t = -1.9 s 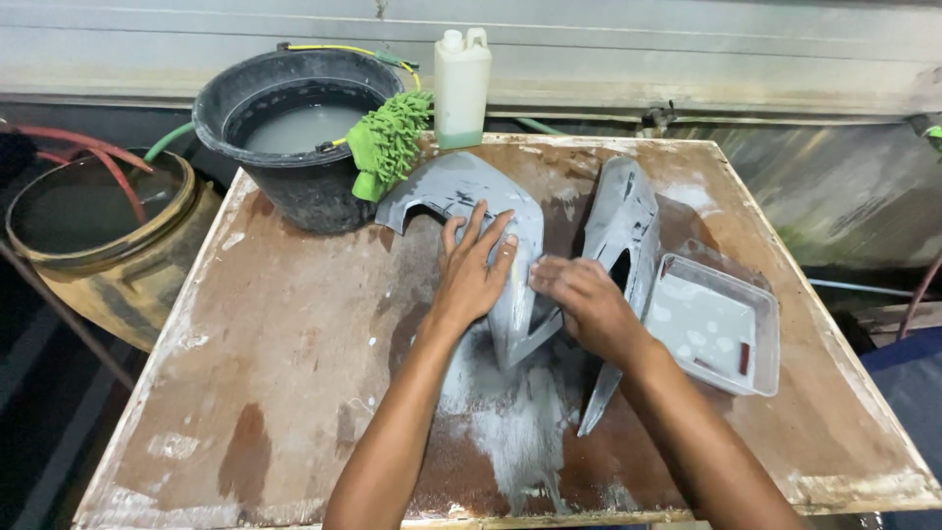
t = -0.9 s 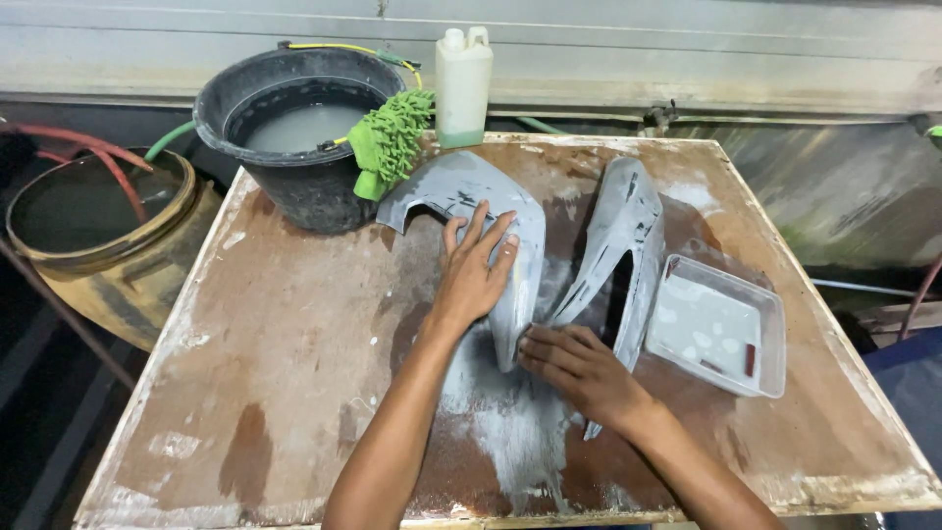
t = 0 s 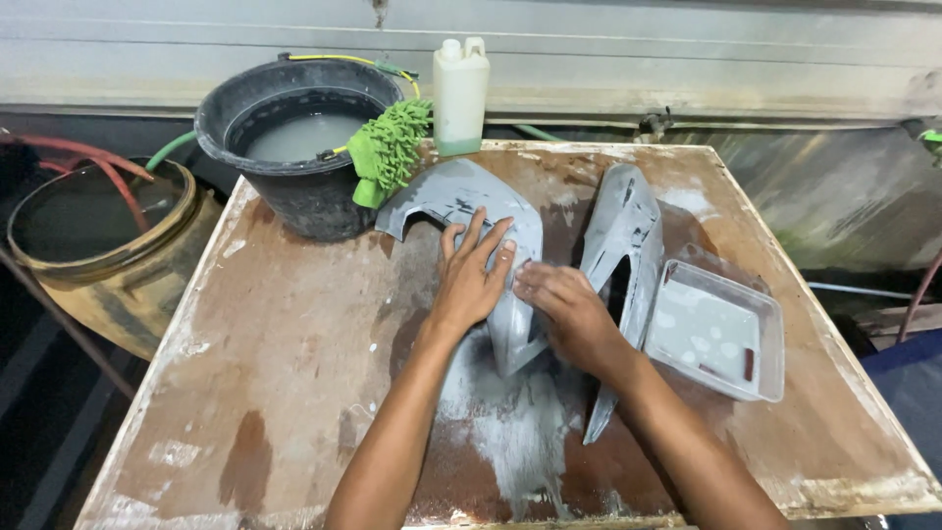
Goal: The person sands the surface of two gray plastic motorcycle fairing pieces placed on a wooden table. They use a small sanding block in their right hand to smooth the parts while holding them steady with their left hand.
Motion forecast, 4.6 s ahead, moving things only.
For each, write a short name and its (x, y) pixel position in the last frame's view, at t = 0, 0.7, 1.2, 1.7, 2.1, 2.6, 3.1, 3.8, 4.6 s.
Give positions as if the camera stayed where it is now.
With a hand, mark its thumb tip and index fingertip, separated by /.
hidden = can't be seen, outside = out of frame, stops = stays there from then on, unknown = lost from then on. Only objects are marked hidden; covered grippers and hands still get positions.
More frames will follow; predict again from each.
small dark red sanding block: (524, 269) (527, 317) (527, 301) (521, 327) (526, 333) (522, 335) (519, 349) (534, 283) (532, 316)
left hand: (509, 251)/(510, 222) (503, 259)/(506, 226) (511, 268)/(504, 227) (522, 269)/(509, 227) stops
right hand: (531, 305)/(513, 291) (542, 346)/(518, 337) (546, 337)/(520, 322) (539, 360)/(515, 350) (541, 372)/(519, 361) (538, 370)/(514, 361) (540, 391)/(514, 379) (544, 310)/(525, 299) (546, 350)/(523, 341)

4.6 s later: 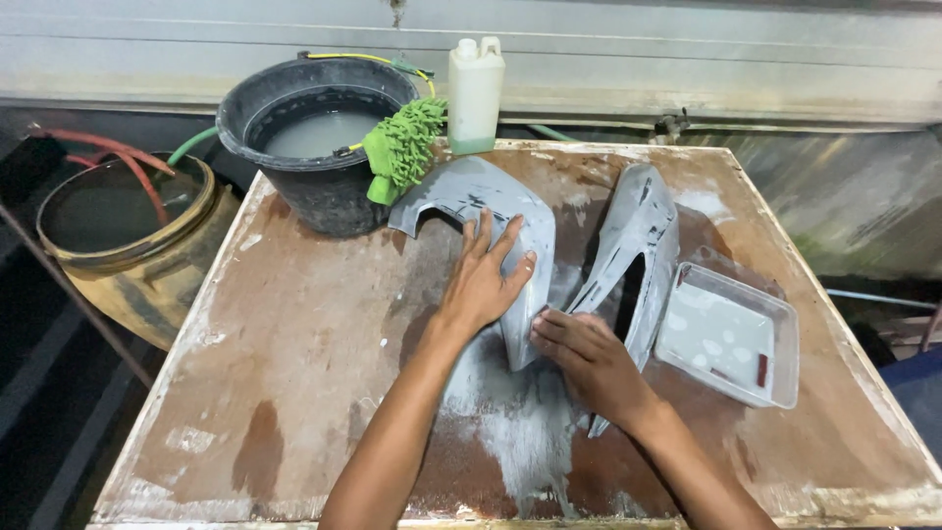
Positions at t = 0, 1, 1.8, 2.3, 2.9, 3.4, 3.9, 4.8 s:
small dark red sanding block: (540, 315) (544, 297) (528, 335) (530, 346) (532, 320) (531, 314) (529, 331) (539, 306)
left hand: (530, 261)/(520, 218) (527, 261)/(544, 226) (529, 266)/(543, 231) (526, 261)/(540, 228) stops
right hand: (554, 349)/(531, 340) (556, 331)/(535, 315) (538, 387)/(519, 360) (548, 395)/(529, 380) (547, 358)/(528, 346) (545, 345)/(527, 340) (545, 364)/(530, 356) (548, 338)/(531, 323)

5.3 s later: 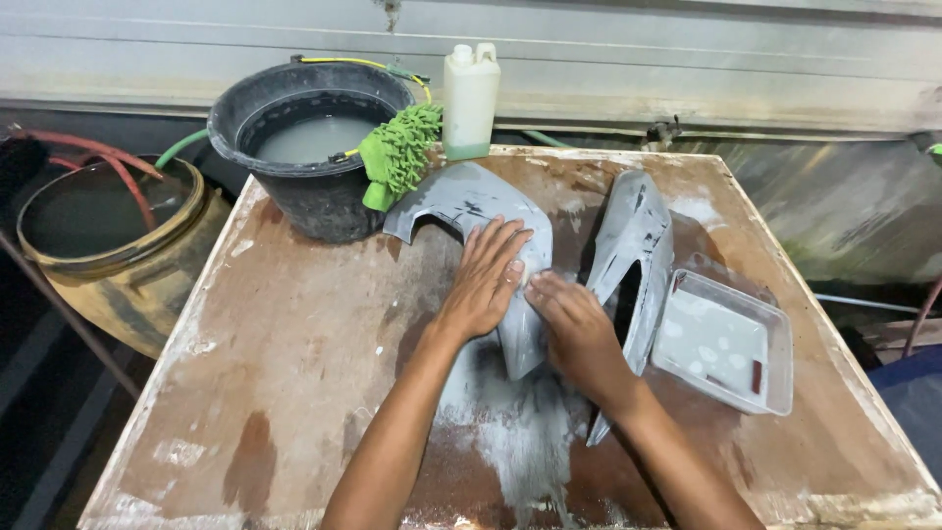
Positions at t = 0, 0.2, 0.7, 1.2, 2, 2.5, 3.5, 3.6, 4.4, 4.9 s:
small dark red sanding block: (534, 278) (534, 332) (532, 331) (540, 327) (541, 316) (545, 321) hidden hidden (540, 332) (536, 325)
right hand: (543, 309)/(524, 287) (525, 389)/(525, 349) (504, 397)/(524, 342) (510, 383)/(537, 334) (512, 374)/(530, 324) (511, 386)/(540, 327) (516, 372)/(541, 316) (513, 335)/(539, 284) (511, 394)/(525, 334) (531, 382)/(525, 346)

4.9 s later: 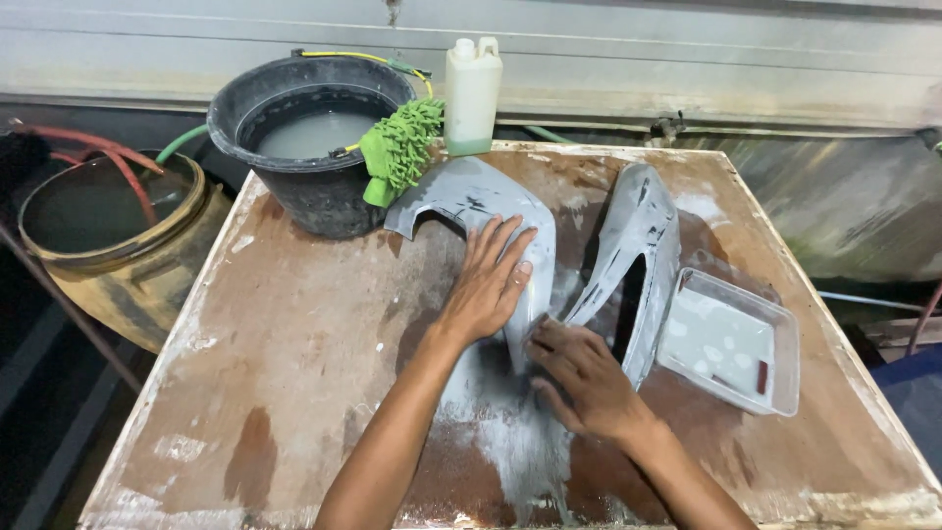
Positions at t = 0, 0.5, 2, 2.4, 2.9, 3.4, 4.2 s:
small dark red sanding block: (539, 325) (557, 289) (551, 292) (547, 284) (545, 284) (543, 302) hidden
left hand: (526, 268)/(532, 230) (488, 307)/(533, 243) (545, 252)/(536, 220) (538, 255)/(541, 230) (530, 250)/(541, 229) stops
right hand: (534, 382)/(528, 346) (563, 315)/(546, 301) (548, 335)/(538, 310) (548, 318)/(540, 301) (543, 332)/(534, 298) (538, 351)/(531, 311) (539, 338)/(539, 293)

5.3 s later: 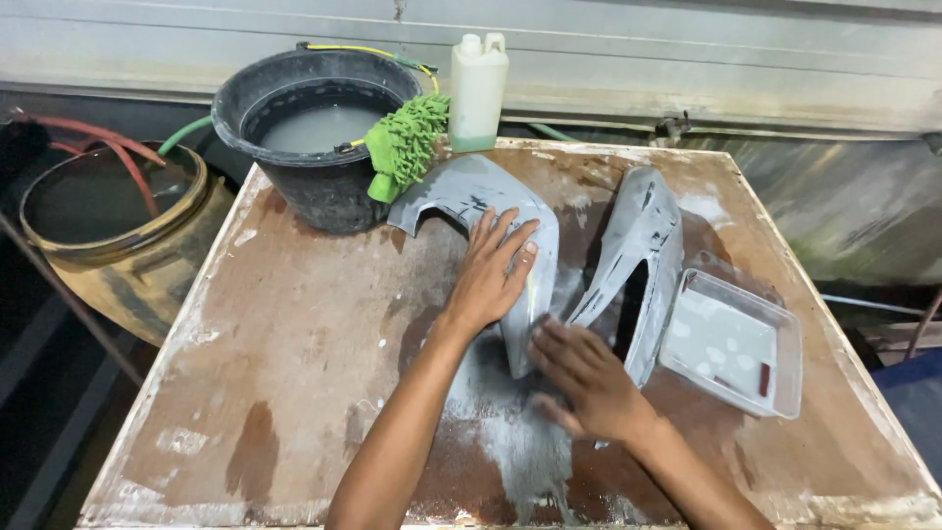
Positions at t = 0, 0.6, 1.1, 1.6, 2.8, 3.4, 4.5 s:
small dark red sanding block: (539, 324) (534, 347) (527, 354) (528, 370) (706, 285) (691, 314) (707, 306)
right hand: (536, 400)/(528, 343) (530, 416)/(525, 370) (535, 409)/(512, 381) (542, 418)/(525, 398) (695, 286)/(704, 286) (696, 293)/(695, 287) (551, 308)/(532, 286)

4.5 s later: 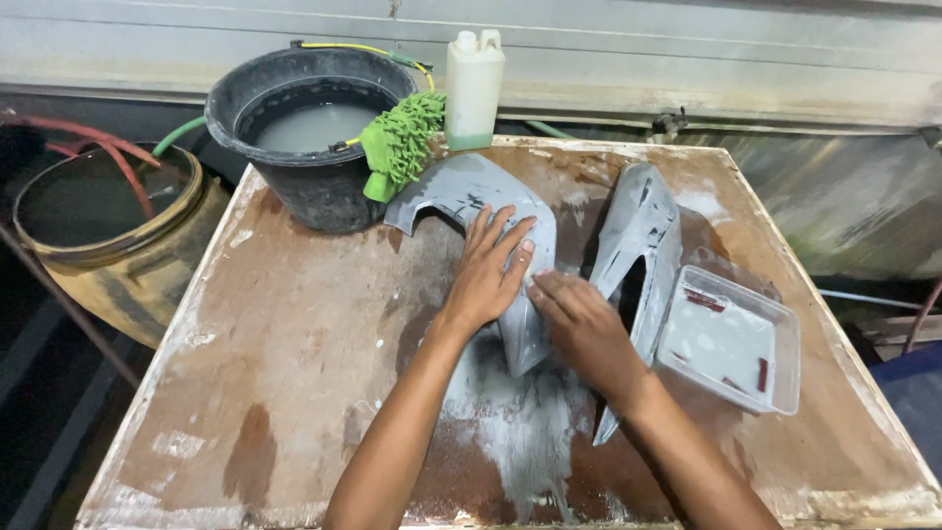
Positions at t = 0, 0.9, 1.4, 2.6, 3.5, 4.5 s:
right hand: (548, 306)/(528, 284) (520, 348)/(535, 288) (519, 338)/(534, 279) (529, 352)/(517, 309) (532, 352)/(527, 308) (523, 353)/(525, 307)

